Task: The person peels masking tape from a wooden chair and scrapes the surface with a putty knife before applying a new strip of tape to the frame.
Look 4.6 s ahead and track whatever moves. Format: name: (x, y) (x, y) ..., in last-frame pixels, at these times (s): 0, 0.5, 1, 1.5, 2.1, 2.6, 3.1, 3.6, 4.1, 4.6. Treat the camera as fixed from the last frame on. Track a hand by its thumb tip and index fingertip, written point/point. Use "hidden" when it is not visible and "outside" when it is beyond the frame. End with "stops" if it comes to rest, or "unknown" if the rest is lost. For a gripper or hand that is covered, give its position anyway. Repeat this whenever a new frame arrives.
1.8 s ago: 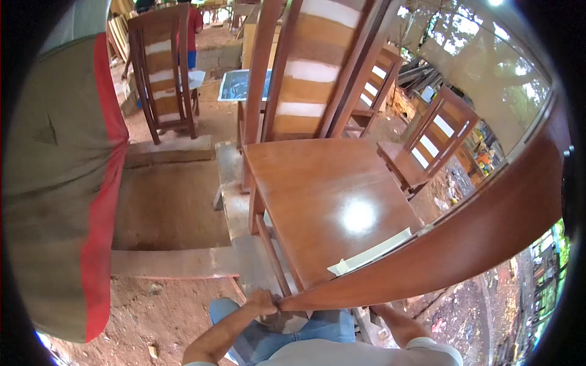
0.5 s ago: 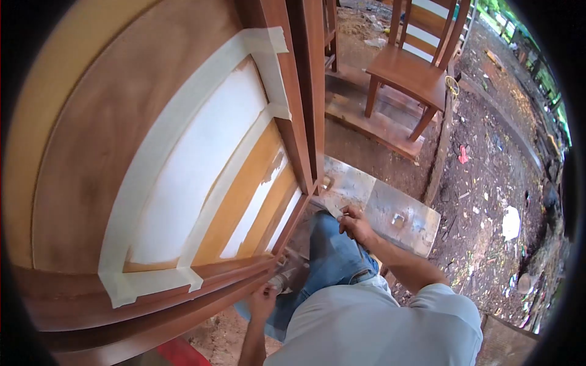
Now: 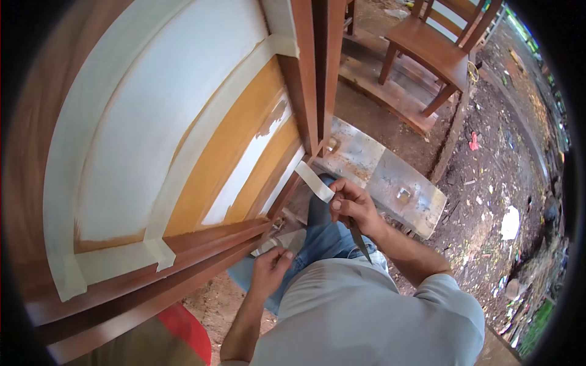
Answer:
short strip of masking tape: (314, 181) (308, 219) (306, 229) (295, 244) (287, 241) (297, 224) (308, 214) (313, 202) (318, 189) (311, 171)
dark metal scraper blade: (359, 240) (368, 256) (365, 249) (361, 255) (346, 252) (347, 251) (358, 205) (367, 221) (377, 242) (382, 221)
left hand: (290, 254)/(290, 258) (295, 218)/(296, 211) (291, 236)/(287, 232) (279, 249)/(274, 244) (276, 253)/(271, 241) (284, 237)/(279, 229) (307, 224)/(302, 202) (313, 224)/(289, 174) (314, 202)/(316, 202) (314, 193)/(315, 189)
right hand: (333, 202)/(327, 193) (328, 227)/(327, 223) (321, 226)/(319, 223) (314, 239)/(302, 226) (302, 236)/(299, 233) (307, 224)/(306, 222) (339, 216)/(334, 200) (326, 218)/(323, 210) (327, 182)/(331, 175) (342, 147)/(341, 140)

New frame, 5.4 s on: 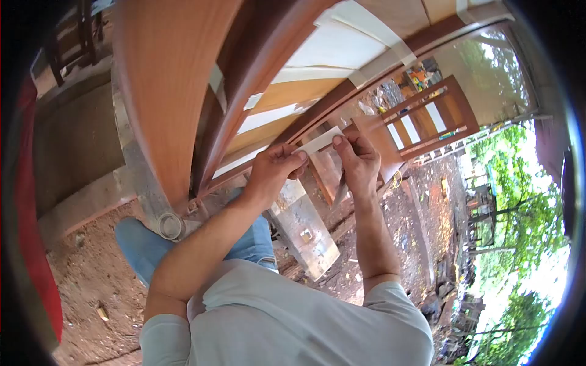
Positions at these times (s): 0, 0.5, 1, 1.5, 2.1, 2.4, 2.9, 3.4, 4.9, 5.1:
short strip of masking tape: (319, 143) (317, 118) (317, 113) (318, 111) stops
dark metal scraper blade: (342, 190) (336, 169) (333, 162) (328, 159) (325, 159) (325, 159) (326, 159) stops
left hand: (304, 155)/(303, 159) (304, 128)/(302, 135) (302, 124)/(304, 125) (303, 120)/(305, 124) (306, 118)/(304, 122) (307, 117)/(305, 122) (305, 116)/(309, 122) (307, 117)/(309, 123) (307, 151)/(312, 122) (307, 151)/(314, 122)
right hand: (337, 138)/(338, 141) (336, 112)/(340, 114) (333, 106)/(336, 110) (333, 103)/(339, 110) stops

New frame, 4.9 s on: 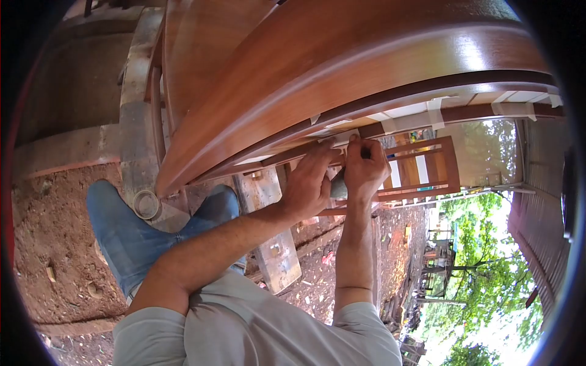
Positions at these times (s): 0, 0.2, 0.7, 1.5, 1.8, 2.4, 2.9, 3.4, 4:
short strip of masking tape: (342, 138) (343, 138) (350, 137) (340, 139) (339, 139) (340, 138) (338, 162) (336, 165) (325, 190)
dark metal scraper blade: (339, 187) (338, 187) (347, 189) (337, 188) (338, 188) (339, 188) (346, 218) (352, 210) (364, 190)
left hand: (320, 174)/(335, 149) (321, 174)/(338, 150) (326, 175)/(342, 152) (318, 178)/(331, 157) (319, 178)/(332, 158) (321, 179)/(335, 159) (332, 164)/(338, 149) (333, 171)/(336, 168) (337, 195)/(332, 183)
right hand: (356, 136)/(359, 144) (355, 136)/(358, 144) (365, 137)/(367, 146) (356, 137)/(359, 146) (356, 137)/(360, 146) (357, 137)/(361, 146) (348, 171)/(351, 169) (380, 163)/(374, 165) (412, 160)/(402, 165)

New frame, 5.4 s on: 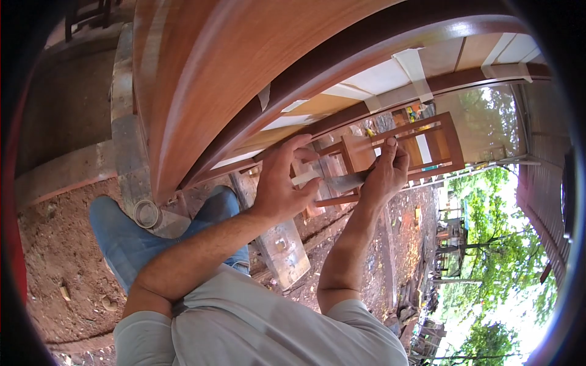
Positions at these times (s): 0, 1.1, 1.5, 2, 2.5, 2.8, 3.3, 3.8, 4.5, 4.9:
short strip of masking tape: (307, 178) (307, 173) (318, 161) (324, 135) (328, 127) stops
dark metal scraper blade: (349, 181) (356, 183) (372, 179) (374, 162) (376, 153) stops
left hand: (314, 178)/(307, 135) (311, 185)/(310, 139) (294, 172)/(292, 147) (293, 139)/(299, 146) (307, 134)/(307, 140) (309, 135)/(309, 141) (305, 134)/(306, 139) (307, 131)/(308, 136) (307, 131)/(307, 137) (302, 134)/(303, 140)
right hand: (392, 138)/(385, 149) (348, 189)/(356, 172) (362, 182)/(373, 166) (361, 160)/(373, 151) (363, 150)/(371, 143) (362, 149)/(370, 142) (363, 149)/(369, 142) (363, 147)/(368, 141) (360, 150)/(368, 142) (362, 153)/(367, 144)

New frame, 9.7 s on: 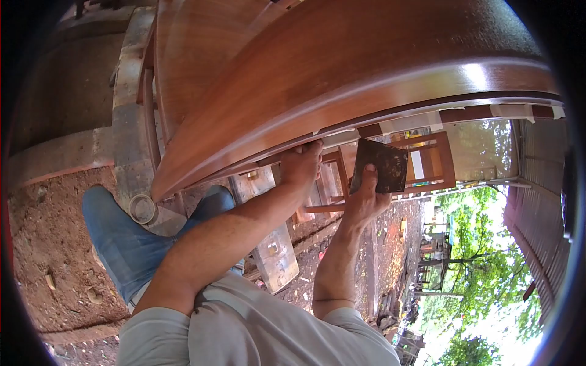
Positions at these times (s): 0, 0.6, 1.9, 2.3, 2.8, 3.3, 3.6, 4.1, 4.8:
dark metal scraper blade: (381, 167) (380, 168) (380, 169) (381, 169) (397, 177) (384, 184) (372, 168) (360, 164) (343, 166)
left hand: (322, 141)/(318, 150) (329, 170)/(335, 148) (340, 179)/(354, 145) (342, 181)/(358, 143) (348, 190)/(359, 144) (348, 200)/(348, 145) (319, 184)/(333, 146) (305, 189)/(318, 152) (303, 189)/(317, 154)
right hand: (372, 165)/(372, 158) (368, 165)/(372, 156) (371, 167)/(374, 155) (373, 167)/(375, 155) (383, 174)/(391, 164) (375, 182)/(384, 172) (364, 167)/(372, 156) (352, 162)/(354, 153) (334, 165)/(340, 156)

